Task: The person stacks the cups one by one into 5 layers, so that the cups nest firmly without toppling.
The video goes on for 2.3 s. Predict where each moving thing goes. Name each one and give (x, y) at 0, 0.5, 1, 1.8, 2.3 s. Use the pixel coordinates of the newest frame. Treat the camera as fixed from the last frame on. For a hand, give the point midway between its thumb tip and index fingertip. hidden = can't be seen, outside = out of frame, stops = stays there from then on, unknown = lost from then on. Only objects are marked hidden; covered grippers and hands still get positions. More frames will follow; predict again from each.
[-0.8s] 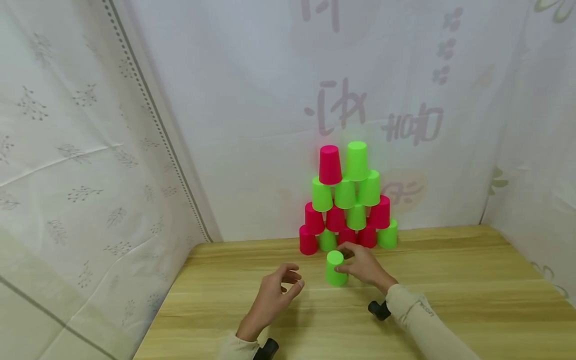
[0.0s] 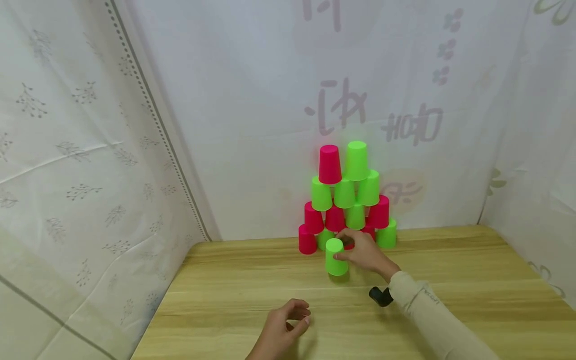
green plastic cup: (337, 257) (339, 243) (340, 218) (338, 163) (343, 134)
left hand: (304, 315) (311, 329) (313, 336) (318, 343) (321, 347)
right hand: (328, 250) (331, 235) (332, 210) (331, 152) (334, 119)

